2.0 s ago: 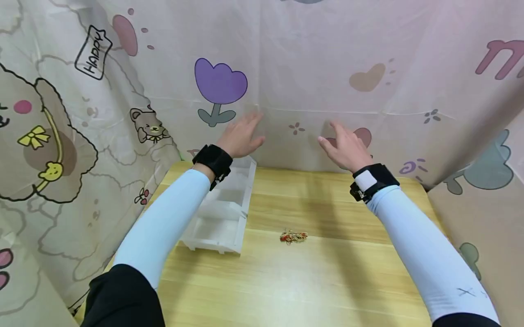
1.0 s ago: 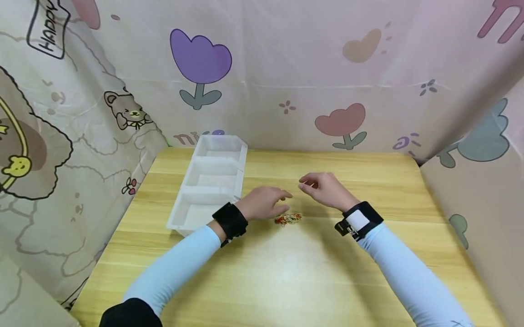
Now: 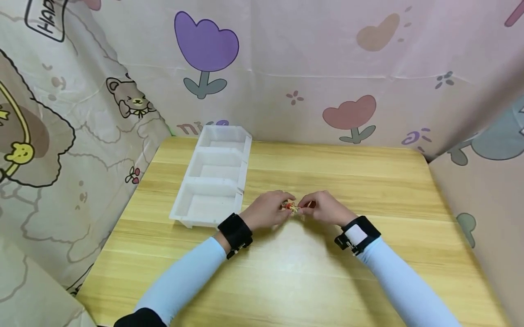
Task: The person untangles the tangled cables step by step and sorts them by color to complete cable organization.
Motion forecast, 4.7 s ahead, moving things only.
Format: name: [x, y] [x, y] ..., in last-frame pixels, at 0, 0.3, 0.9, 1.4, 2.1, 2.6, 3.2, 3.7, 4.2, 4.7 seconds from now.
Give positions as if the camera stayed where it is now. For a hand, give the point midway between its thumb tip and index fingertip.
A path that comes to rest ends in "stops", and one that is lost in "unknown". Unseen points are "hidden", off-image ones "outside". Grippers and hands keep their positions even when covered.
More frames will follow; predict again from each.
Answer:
tangled bundle of mostly yellow wires: [291, 206] [285, 189] [271, 179] [275, 186] [283, 200] [276, 199] [277, 221] [267, 214] [268, 200] [274, 196]
thin red wire: hidden hidden hidden hidden hidden [294, 196] [291, 207] [289, 217] [292, 202] [344, 200]
left hand: [298, 208] [294, 185] [287, 179] [291, 182] [297, 202] [283, 202] [282, 220] [271, 218] [281, 207] [290, 203]
right hand: [303, 213] [299, 201] [293, 185] [289, 185] [305, 200] [310, 187] [305, 228] [321, 230] [300, 205] [293, 208]

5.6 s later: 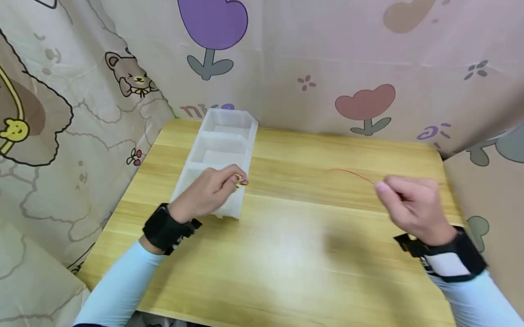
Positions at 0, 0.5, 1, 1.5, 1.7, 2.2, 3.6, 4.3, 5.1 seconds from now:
tangled bundle of mostly yellow wires: [240, 181] [247, 211] [246, 211] [242, 202] [242, 200] [254, 198] [262, 202] [281, 225] [277, 209]
thin red wire: [292, 157] [269, 141] [235, 118] [227, 128] [237, 137] stops
left hand: [241, 182] [253, 213] [255, 212] [254, 204] [252, 200] [269, 199] [286, 212] [297, 234] [285, 213]

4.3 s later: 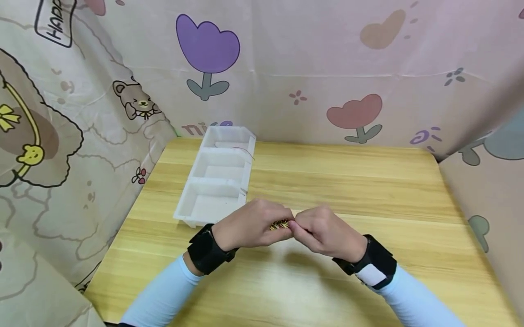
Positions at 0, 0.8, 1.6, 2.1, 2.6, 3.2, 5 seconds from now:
tangled bundle of mostly yellow wires: [280, 224] [277, 211] [272, 225] [225, 205] [232, 218] [237, 217] [263, 206]
thin red wire: hidden hidden [290, 227] [346, 186] [293, 149] [242, 131] [249, 155]
left hand: [297, 232] [285, 214] [274, 227] [239, 209] [249, 223] [255, 221] [281, 208]
right hand: [308, 233] [292, 215] [313, 236] [380, 200] [311, 155] [267, 135] [280, 201]

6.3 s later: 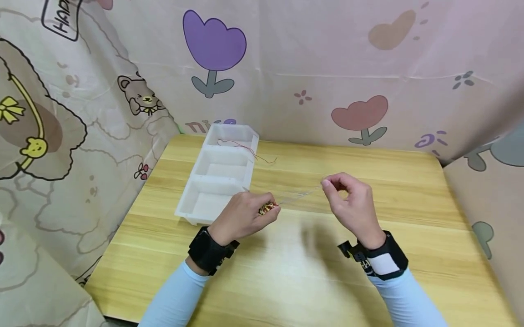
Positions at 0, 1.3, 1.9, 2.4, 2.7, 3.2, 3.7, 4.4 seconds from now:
tangled bundle of mostly yellow wires: [267, 208] [248, 207] [247, 208] [225, 216] [224, 218] [227, 221] [231, 221] [249, 217]
thin white wire: [300, 194] [314, 203] [282, 185] [256, 185] [249, 186] [235, 172] [225, 174] [225, 174]
left hand: [279, 213] [264, 213] [259, 214] [239, 220] [240, 222] [243, 225] [248, 224] [264, 222]
right hand: [330, 181] [385, 194] [366, 182] [317, 161] [277, 160] [252, 169] [246, 170] [257, 181]

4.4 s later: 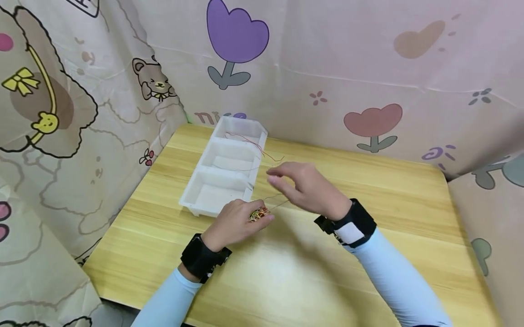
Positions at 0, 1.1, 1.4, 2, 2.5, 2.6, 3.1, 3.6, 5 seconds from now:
tangled bundle of mostly yellow wires: [259, 214] [254, 210] [253, 209] [255, 215] [248, 219] [248, 219] [249, 222] [254, 221] [272, 201]
thin white wire: hidden [296, 205] [307, 209] [297, 179] [267, 158] [262, 157] [241, 160] [241, 166] [241, 166]
left hand: [273, 220] [257, 209] [262, 215] [265, 221] [261, 226] [260, 226] [263, 228] [270, 226] [283, 196]
right hand: [272, 179] [333, 200] [340, 193] [315, 176] [283, 154] [276, 153] [258, 159] [249, 158] [282, 198]

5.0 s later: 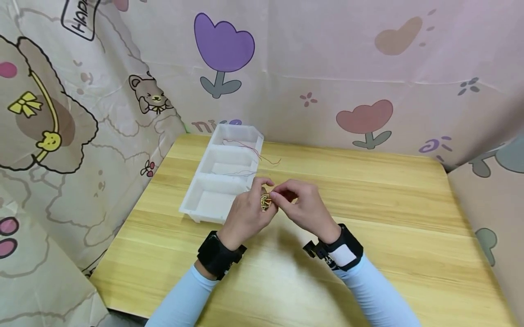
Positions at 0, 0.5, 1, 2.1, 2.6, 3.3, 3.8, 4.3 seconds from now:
tangled bundle of mostly yellow wires: [265, 201] [265, 199] [258, 197] hidden [221, 193] [199, 203] [186, 217] [194, 214]
kinked red wire: hidden [277, 192] [283, 187] hidden [305, 165] [256, 136] [233, 137] [226, 138]
left hand: [277, 195] [283, 202] [267, 204] unknown
right hand: [275, 197] [278, 197] [302, 186] unknown

